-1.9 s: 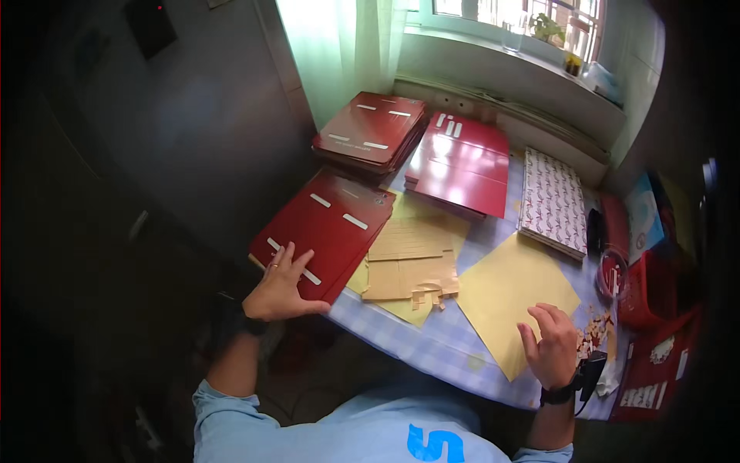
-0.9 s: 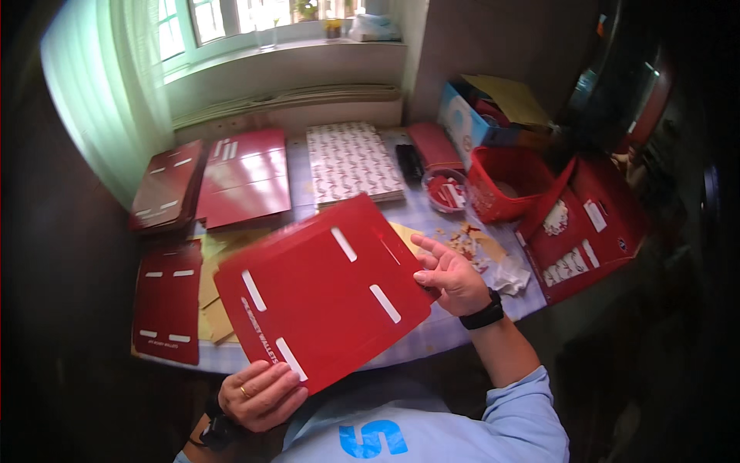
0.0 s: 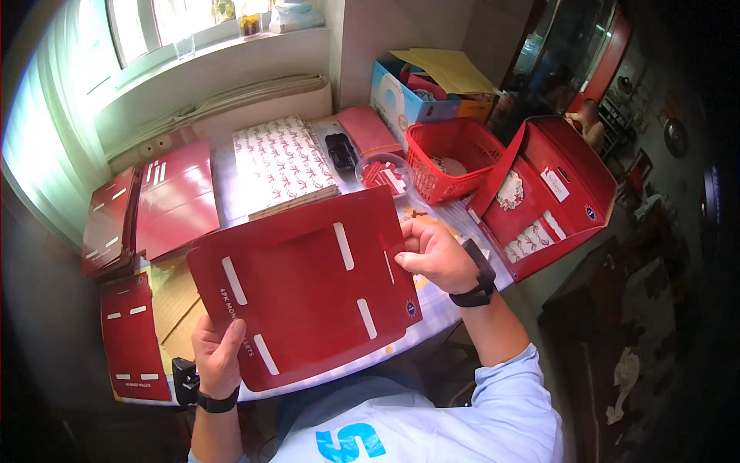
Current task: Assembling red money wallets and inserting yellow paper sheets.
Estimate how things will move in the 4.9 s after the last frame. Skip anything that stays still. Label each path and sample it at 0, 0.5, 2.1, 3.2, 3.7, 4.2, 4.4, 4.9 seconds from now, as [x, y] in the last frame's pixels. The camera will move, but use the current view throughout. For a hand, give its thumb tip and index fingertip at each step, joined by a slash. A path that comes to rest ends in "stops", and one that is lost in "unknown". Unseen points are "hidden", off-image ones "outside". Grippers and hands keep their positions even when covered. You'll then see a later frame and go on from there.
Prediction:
red cardboard money wallet package: [306, 286] [321, 279] [323, 277] [295, 313] stops
left hand: [238, 323]/[235, 302] [244, 312]/[242, 290] [243, 310]/[241, 287] [238, 330]/[231, 307] [260, 335]/[241, 284] [278, 315]/[269, 282] [274, 317]/[270, 314] [274, 338]/[274, 324]
right hand: [396, 256]/[384, 242] [419, 253]/[397, 235] [426, 249]/[410, 242] [362, 282]/[361, 253] [318, 303]/[304, 256] [313, 295]/[304, 277] [314, 309]/[314, 307] [319, 325]/[307, 311]

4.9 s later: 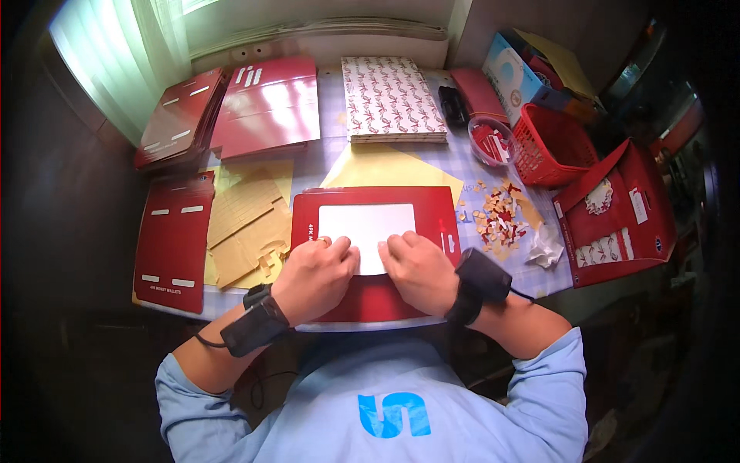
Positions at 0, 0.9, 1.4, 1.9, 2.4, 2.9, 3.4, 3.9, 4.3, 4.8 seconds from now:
left hand: [341, 270]/[346, 255] [344, 255]/[315, 238] [353, 243]/[358, 225] [335, 268]/[353, 254] [321, 272]/[348, 241] [342, 310]/[341, 262] [354, 289]/[357, 265] [350, 260]/[315, 244] [343, 256]/[347, 213] [346, 258]/[360, 243]
right hand: [393, 268]/[385, 250] [393, 255]/[410, 234] [392, 247]/[396, 229] [392, 267]/[384, 250] [395, 259]/[379, 242] [401, 267]/[399, 227] [400, 267]/[400, 262] [387, 263]/[413, 234] [394, 245]/[398, 227] [394, 245]/[393, 242]

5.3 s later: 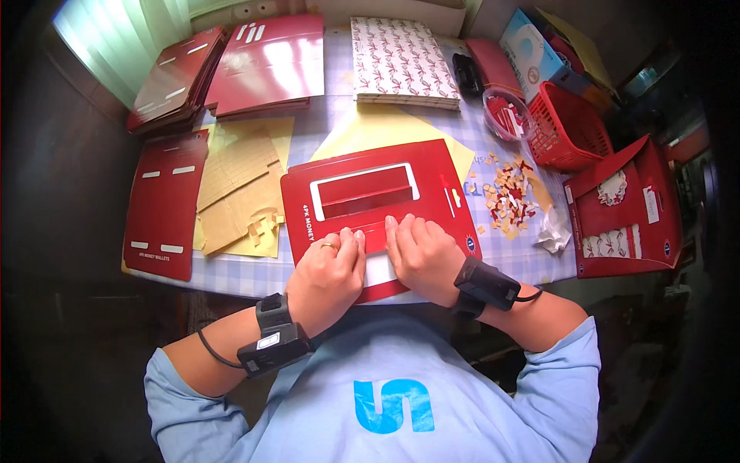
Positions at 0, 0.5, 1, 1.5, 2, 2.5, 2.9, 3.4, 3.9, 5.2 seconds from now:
left hand: [345, 263]/[356, 234] [351, 253]/[357, 240] [353, 235]/[318, 232] [350, 241]/[306, 238] [359, 263]/[355, 212] [364, 304]/[363, 274] [368, 302]/[362, 283] [363, 302]/[360, 287] [366, 297]/[366, 280] [361, 288]/[360, 280]
right hand: [403, 242]/[394, 219] [397, 238]/[386, 227] [385, 231]/[413, 209] [403, 228]/[419, 203] [423, 276]/[424, 254] [446, 253]/[456, 239] [454, 257]/[457, 233] [458, 257]/[457, 234] [451, 293]/[467, 230] [427, 287]/[424, 277]

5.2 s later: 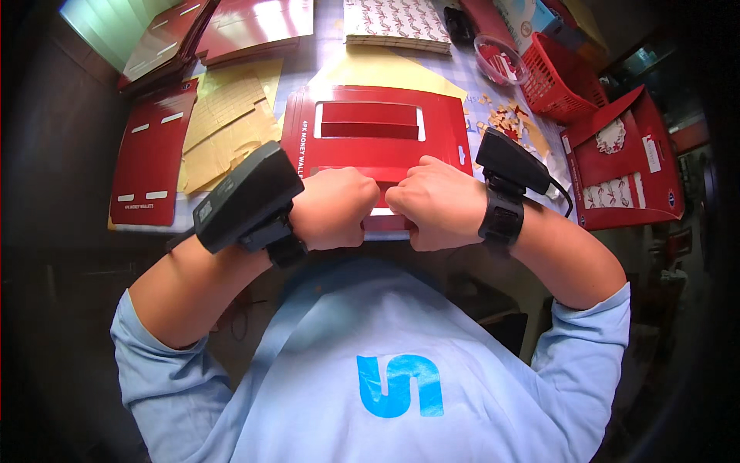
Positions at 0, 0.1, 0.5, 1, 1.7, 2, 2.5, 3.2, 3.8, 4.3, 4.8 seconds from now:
red cardboard money wallet package: [372, 156] [374, 155] [375, 154] [377, 153] [372, 153] [375, 146] [379, 147] [381, 151] [381, 147] [380, 145] [406, 136]
left hand: [350, 228]/[348, 220] [349, 228]/[348, 220] [343, 220]/[348, 205] [345, 208]/[349, 201] [357, 284]/[370, 247] [374, 273]/[371, 218] [376, 265]/[370, 217] [354, 263]/[343, 216] [343, 260]/[337, 214] [333, 253]/[328, 209] [338, 175]/[297, 100]
right hand: [422, 229]/[417, 218] [420, 230]/[419, 219] [415, 217]/[414, 212] [408, 215]/[407, 207] [407, 218]/[408, 209] [407, 216]/[410, 205] [400, 245]/[387, 205] [390, 269]/[388, 223] [391, 267]/[389, 226] [401, 264]/[397, 226] [406, 236]/[407, 201]

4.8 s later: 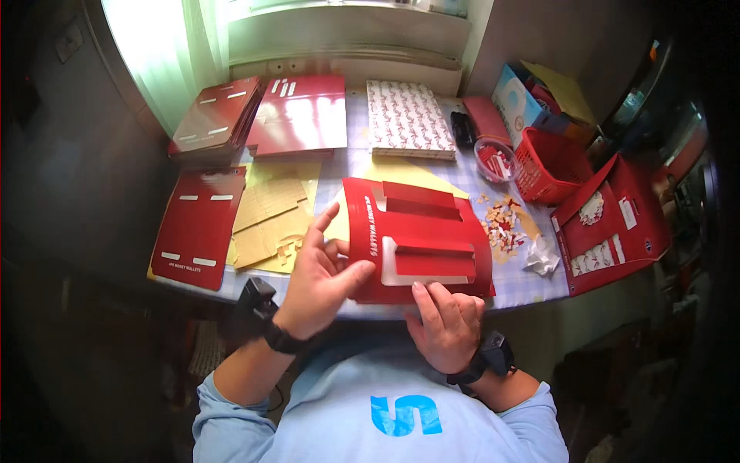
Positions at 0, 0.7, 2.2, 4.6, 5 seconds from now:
red cardboard money wallet package: [419, 238] [410, 254] [410, 236] [389, 269] [392, 268]
left hand: [369, 268]/[337, 207] [358, 299]/[387, 279] [399, 303]/[424, 275] [330, 337]/[352, 331] [351, 327]/[376, 344]
right hand: [417, 315]/[418, 287] [486, 220]/[464, 201] [467, 307]/[470, 276] [444, 318]/[440, 306] [419, 327]/[412, 308]

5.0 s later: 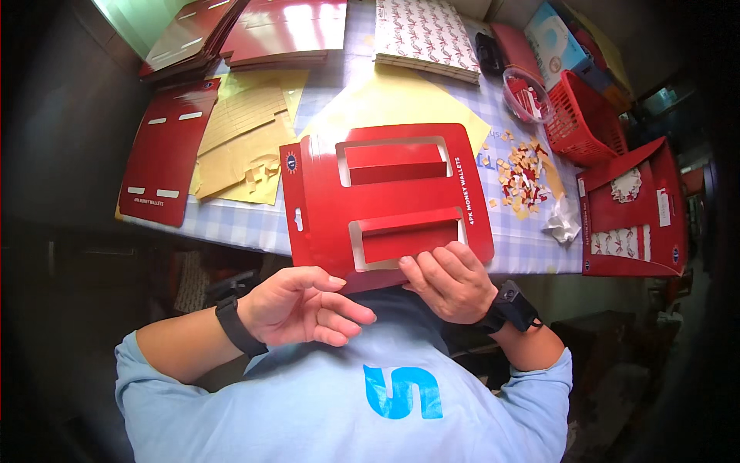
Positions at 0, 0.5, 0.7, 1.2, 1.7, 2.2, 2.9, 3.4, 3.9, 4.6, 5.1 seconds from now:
red cardboard money wallet package: [388, 203] [398, 194] [397, 193] [411, 192] [393, 192] [400, 174] [436, 204] [409, 235] [402, 249] [393, 251] [396, 252]
left hand: [329, 277]/[360, 300] [318, 277]/[320, 258] [340, 292]/[345, 258] [348, 277]/[374, 261] [319, 262]/[337, 250] [286, 238]/[311, 220] [315, 245]/[326, 226] [316, 196]/[303, 151] [316, 181]/[317, 165] [380, 156]/[374, 144] [378, 165]/[382, 156]
right hand: [414, 280]/[408, 257] [416, 272]/[407, 254] [418, 270]/[408, 251] [403, 278]/[399, 254] [483, 272]/[479, 249] [492, 254]/[498, 229] [538, 177]/[561, 127] [489, 216]/[520, 181] [495, 193]/[504, 184] [452, 172]/[450, 166] [436, 174]/[436, 171]

